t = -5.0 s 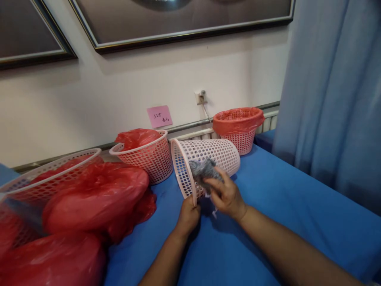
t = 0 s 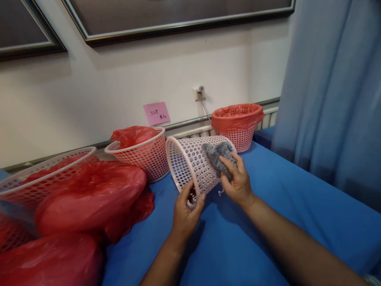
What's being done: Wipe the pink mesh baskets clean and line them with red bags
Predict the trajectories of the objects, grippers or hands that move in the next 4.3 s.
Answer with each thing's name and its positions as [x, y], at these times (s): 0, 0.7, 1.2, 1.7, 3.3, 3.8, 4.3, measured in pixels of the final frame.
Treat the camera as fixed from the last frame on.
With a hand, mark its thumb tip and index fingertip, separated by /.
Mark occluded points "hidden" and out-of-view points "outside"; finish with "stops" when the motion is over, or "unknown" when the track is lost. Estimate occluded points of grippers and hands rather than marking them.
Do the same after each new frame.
gray cleaning cloth: [218, 157] [234, 153] [239, 150] [198, 181] [222, 158] [202, 174] [215, 161]
left hand: [203, 196]/[199, 180] [199, 198]/[200, 202] [202, 203]/[206, 204] unknown
right hand: [225, 174]/[221, 159] [234, 164]/[233, 151] [239, 162]/[237, 150] [210, 205]/[196, 196] [228, 173]/[223, 160] [213, 193]/[202, 181] [223, 179]/[217, 164]

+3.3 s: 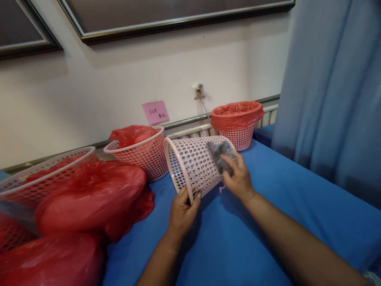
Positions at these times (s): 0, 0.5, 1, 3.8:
gray cleaning cloth: [221, 156] [200, 174] [213, 160] [201, 176]
left hand: [200, 195]/[202, 192] [202, 201]/[206, 200] [205, 202]/[204, 195] [208, 202]/[206, 195]
right hand: [227, 172]/[221, 158] [212, 192]/[200, 181] [221, 178]/[216, 163] [213, 200]/[201, 189]

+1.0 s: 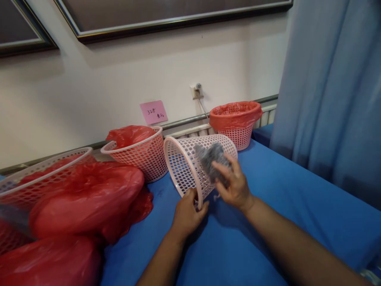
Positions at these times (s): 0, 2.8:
gray cleaning cloth: [212, 160] [200, 177]
right hand: [220, 178]/[215, 163] [212, 201]/[200, 190]

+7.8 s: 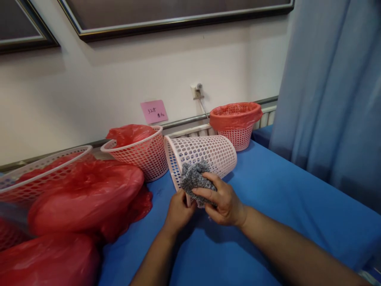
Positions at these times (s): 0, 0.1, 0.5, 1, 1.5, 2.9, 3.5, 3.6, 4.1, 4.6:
unlined pink mesh basket: [199, 163] [200, 163] [191, 166] [192, 165] [196, 164] [195, 162] [192, 164] [192, 166] [196, 166] [201, 164]
gray cleaning cloth: [196, 181] [195, 182] [228, 155] [230, 154] [199, 182] [202, 176] [231, 154] [210, 165] [237, 152] [196, 183]
left hand: [195, 197]/[197, 195] [193, 194]/[194, 193] [197, 200]/[201, 201] [196, 200]/[201, 200] [197, 200]/[197, 199] [196, 203]/[201, 197] [196, 204]/[199, 207] [197, 206]/[200, 207] [197, 210]/[202, 208] [194, 202]/[196, 202]
right hand: [208, 204]/[193, 192] [208, 202]/[193, 192] [229, 165]/[227, 153] [231, 164]/[229, 153] [208, 204]/[195, 191] [211, 197]/[199, 185] [231, 164]/[230, 153] [218, 182]/[212, 167] [236, 160]/[236, 150] [208, 206]/[194, 195]

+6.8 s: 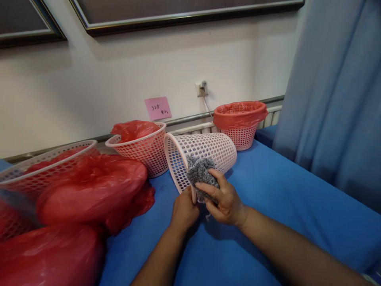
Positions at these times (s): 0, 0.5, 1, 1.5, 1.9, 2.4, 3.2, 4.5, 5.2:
unlined pink mesh basket: hidden [195, 163] [195, 164] [197, 162] [198, 162] [201, 160] [203, 159] hidden [201, 164]
gray cleaning cloth: [202, 176] [223, 153] [207, 168] [201, 173] [240, 151] [199, 178] [202, 172] [200, 176] [205, 174]
right hand: [210, 195]/[199, 182] [228, 169]/[224, 155] [220, 181]/[212, 169] [212, 194]/[200, 181] [240, 159]/[239, 150] [212, 202]/[197, 192] [212, 193]/[200, 179] [211, 196]/[199, 182] [214, 197]/[201, 184]

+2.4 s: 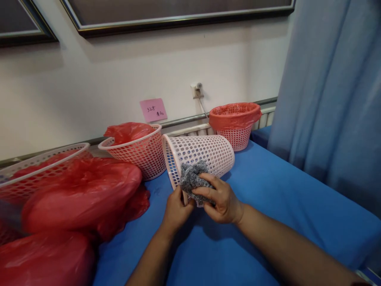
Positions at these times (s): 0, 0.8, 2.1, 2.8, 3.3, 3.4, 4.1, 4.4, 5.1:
unlined pink mesh basket: [197, 162] [199, 161] hidden [197, 166] [191, 164] [191, 167] [192, 169] stops
gray cleaning cloth: [195, 180] [198, 174] [196, 178] [200, 177] [228, 154] [227, 155] [224, 153] [203, 173] [216, 158]
left hand: [192, 198]/[193, 191] [190, 204]/[200, 197] unknown
right hand: [207, 204]/[192, 195] [208, 195]/[195, 181] [207, 198]/[194, 184] [209, 199]/[196, 186] [229, 165]/[228, 155] [228, 166]/[227, 154] [228, 167]/[225, 154] [214, 195]/[200, 182] [223, 172]/[219, 159]

